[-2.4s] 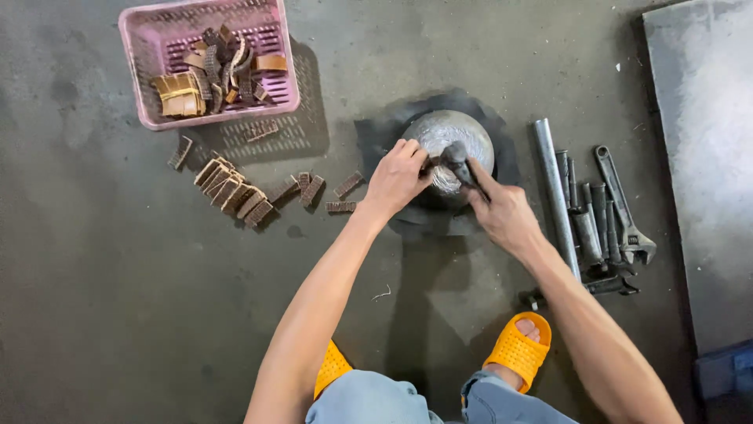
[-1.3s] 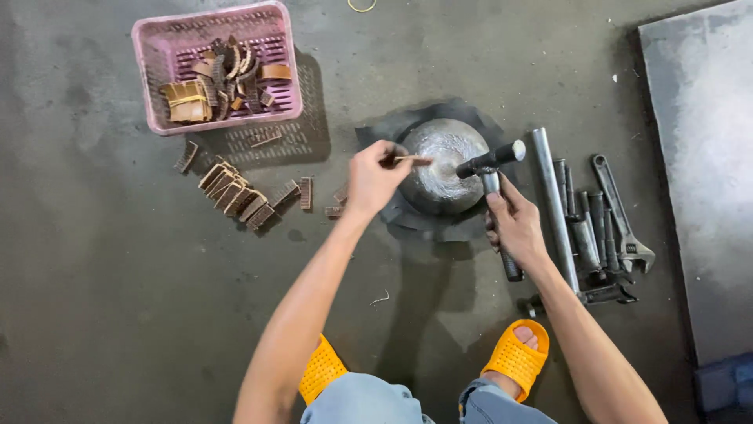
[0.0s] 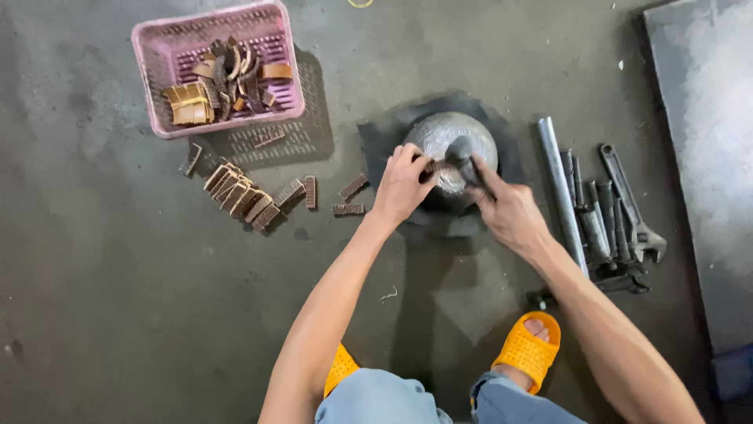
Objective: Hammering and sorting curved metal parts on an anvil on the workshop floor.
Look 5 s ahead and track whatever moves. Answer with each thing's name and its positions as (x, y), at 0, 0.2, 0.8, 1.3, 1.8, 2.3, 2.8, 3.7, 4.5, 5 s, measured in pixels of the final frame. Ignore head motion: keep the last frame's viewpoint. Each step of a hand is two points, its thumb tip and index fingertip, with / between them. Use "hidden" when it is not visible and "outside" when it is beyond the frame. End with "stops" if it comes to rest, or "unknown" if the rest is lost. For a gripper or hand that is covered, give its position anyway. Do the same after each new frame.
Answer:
ball-peen hammer: (473, 174) (480, 179) (478, 172) (480, 174) (474, 168) (473, 175) (473, 179) (492, 182) (476, 180) (483, 173)
brown ribbed curved strip: (437, 167) (439, 160) (438, 172) (440, 164) (437, 162) (362, 117) (243, 92) stops
brown ribbed curved strip: (289, 192) (289, 192) (289, 192) (289, 192) (289, 192) hidden hidden (447, 165) (443, 168) (453, 176)
left hand: (435, 175)/(430, 161) (435, 174)/(429, 161) (438, 178)/(431, 165) (435, 178)/(434, 156) (428, 174)/(426, 160) (359, 134)/(345, 126) (301, 188)/(289, 164) (442, 176)/(436, 161) (437, 183)/(435, 163) (452, 188)/(445, 169)
right hand: (473, 191)/(476, 156) (475, 192)/(485, 158) (475, 190)/(486, 157) (478, 191)/(489, 161) (471, 185)/(479, 148) (473, 192)/(479, 161) (472, 191)/(480, 165) (489, 196)/(500, 166) (479, 199)/(481, 160) (485, 190)/(495, 159)

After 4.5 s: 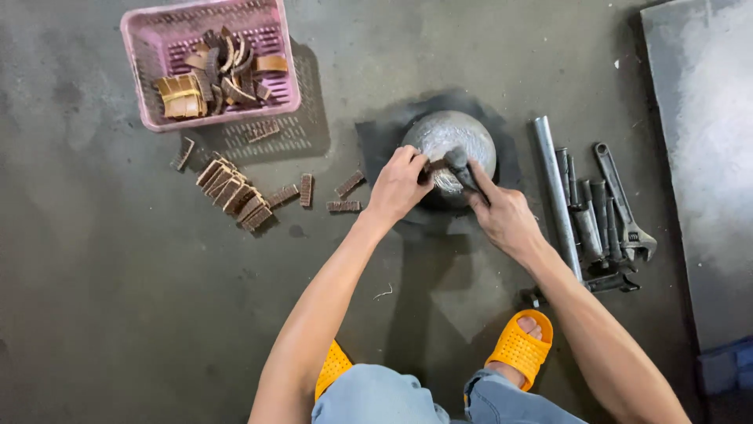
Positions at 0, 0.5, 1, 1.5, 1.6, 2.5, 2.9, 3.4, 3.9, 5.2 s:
ball-peen hammer: (467, 178) (475, 171) (472, 173) (462, 173) (469, 171) (488, 172) (476, 182) (481, 179) (469, 184) (481, 182)
brown ribbed curved strip: (434, 166) (444, 174) (438, 162) (419, 153) (373, 127) hidden hidden hidden hidden hidden
brown ribbed curved strip: (307, 190) (307, 190) (307, 190) (307, 190) (307, 190) (410, 166) (435, 169) stops
left hand: (429, 181)/(427, 160) (443, 186)/(437, 167) (433, 173)/(428, 162) (415, 164)/(410, 152) (373, 133)/(365, 128) (408, 164)/(403, 160) (433, 179)/(431, 165) (433, 176)/(428, 159) (433, 185)/(428, 169) (430, 180)/(424, 164)
right hand: (471, 197)/(472, 157) (476, 187)/(486, 157) (473, 193)/(482, 160) (465, 191)/(471, 159) (470, 188)/(477, 158) (485, 184)/(488, 159) (476, 199)/(486, 165) (475, 191)/(485, 160) (475, 206)/(476, 166) (479, 195)/(485, 165)

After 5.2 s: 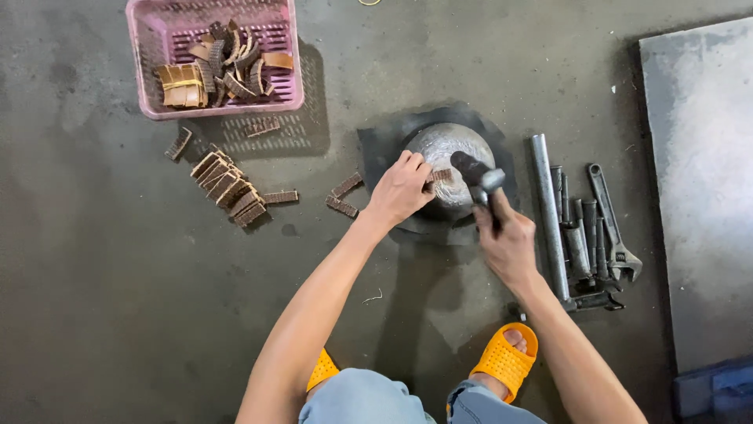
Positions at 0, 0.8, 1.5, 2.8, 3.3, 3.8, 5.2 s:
ball-peen hammer: (481, 196) (464, 196) (482, 200) (478, 185) (487, 194) (470, 184) (483, 191)
brown ribbed curved strip: (347, 185) (347, 185) (445, 177) (445, 181) (451, 174) (441, 170) hidden
brown ribbed curved strip: (342, 207) (342, 207) (342, 207) (342, 207) (342, 207) (342, 207) (444, 176)
left hand: (429, 190)/(426, 174) (337, 190)/(324, 176) (434, 189)/(428, 165) (440, 189)/(431, 179) (440, 191)/(440, 167) (437, 187)/(433, 173) (437, 191)/(434, 174)
right hand: (479, 208)/(487, 180) (463, 209)/(474, 185) (480, 216)/(492, 190) (480, 202)/(490, 174) (485, 208)/(496, 180) (472, 202)/(478, 174) (481, 208)/(495, 179)

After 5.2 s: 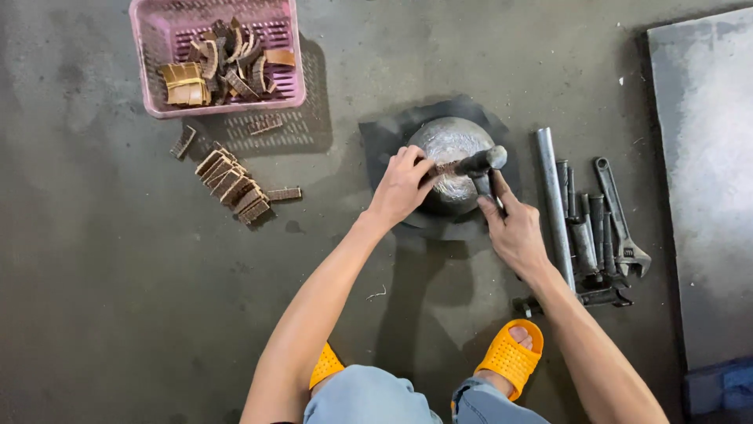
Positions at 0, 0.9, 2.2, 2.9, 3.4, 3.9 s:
ball-peen hammer: (484, 184) (475, 184) (471, 183) (482, 189) (492, 190) (465, 190)
brown ribbed curved strip: (284, 193) (284, 193) (284, 193) (318, 181) (436, 178) (434, 173)
left hand: (436, 184)/(433, 167) (432, 179)/(428, 166) (430, 180)/(425, 169) (328, 188)/(323, 180) (435, 186)/(433, 161) (433, 183)/(429, 169)
right hand: (482, 201)/(496, 170) (469, 200)/(478, 169) (473, 204)/(478, 173) (477, 201)/(489, 175) (489, 203)/(496, 177) (469, 203)/(479, 181)

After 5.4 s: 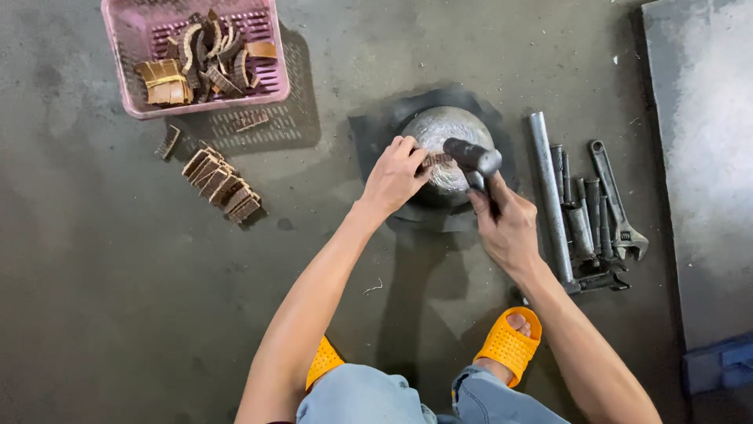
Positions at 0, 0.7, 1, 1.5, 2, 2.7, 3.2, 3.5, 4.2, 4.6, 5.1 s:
ball-peen hammer: (476, 178) (478, 177) (466, 181) (463, 186) (490, 173) (483, 177) (477, 178) (479, 175) (486, 178) (467, 177) (471, 167)
brown ribbed curved strip: (437, 160) (390, 136) hidden hidden hidden hidden hidden hidden hidden hidden hidden
brown ribbed curved strip: (251, 120) (251, 120) (251, 120) (241, 134) (393, 157) (443, 162) (439, 162) (433, 163) (443, 159) (434, 162) (436, 155)
left hand: (430, 170)/(427, 157) (386, 147)/(376, 138) (200, 102)/(148, 79) (240, 157)/(237, 137) (395, 159)/(396, 150) (435, 172)/(432, 157) (434, 173)/(432, 158) (432, 172)/(428, 159) (431, 179)/(440, 154) (436, 168)/(433, 157) (433, 168)/(432, 152)
right hand: (470, 193)/(483, 161) (471, 191)/(481, 164) (463, 195)/(472, 169) (458, 200)/(468, 175) (487, 183)/(485, 163) (478, 192)/(490, 161) (473, 192)/(483, 161) (473, 193)/(482, 161) (484, 192)/(497, 165) (466, 190)/(476, 158) (471, 190)/(477, 154)

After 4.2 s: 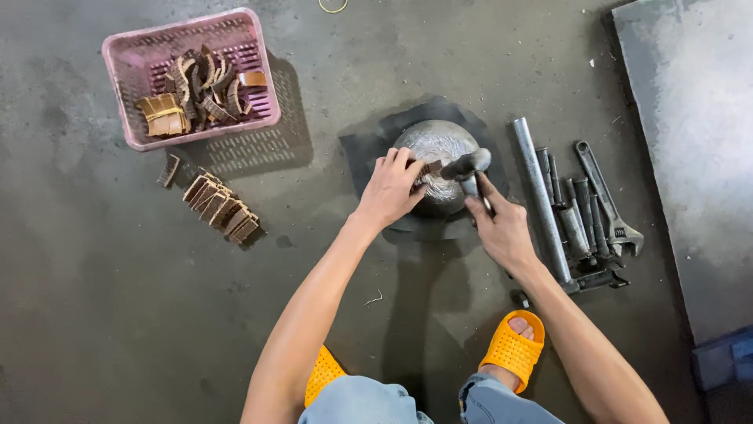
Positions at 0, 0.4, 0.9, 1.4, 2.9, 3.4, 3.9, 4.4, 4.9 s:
ball-peen hammer: (471, 185) (450, 186) (454, 175) (464, 183) (473, 177) (478, 179) (459, 186) (474, 184) (453, 184)
brown ribbed curved strip: (169, 170) (169, 170) (169, 170) hidden (435, 168) (435, 167) (428, 177) (430, 176) (423, 172)
left hand: (418, 189)/(425, 164) (423, 179)/(419, 168) (419, 179)/(417, 164) (116, 117)/(73, 114) (425, 181)/(420, 168) (430, 183)/(425, 163) (427, 187)/(422, 173) (421, 185)/(423, 170) (425, 180)/(421, 167)
right hand: (470, 198)/(481, 170) (451, 198)/(458, 166) (456, 197)/(459, 162) (463, 201)/(471, 174) (470, 193)/(481, 156) (474, 193)/(481, 170) (466, 203)/(463, 165) (473, 199)/(481, 167) (459, 204)/(458, 166)

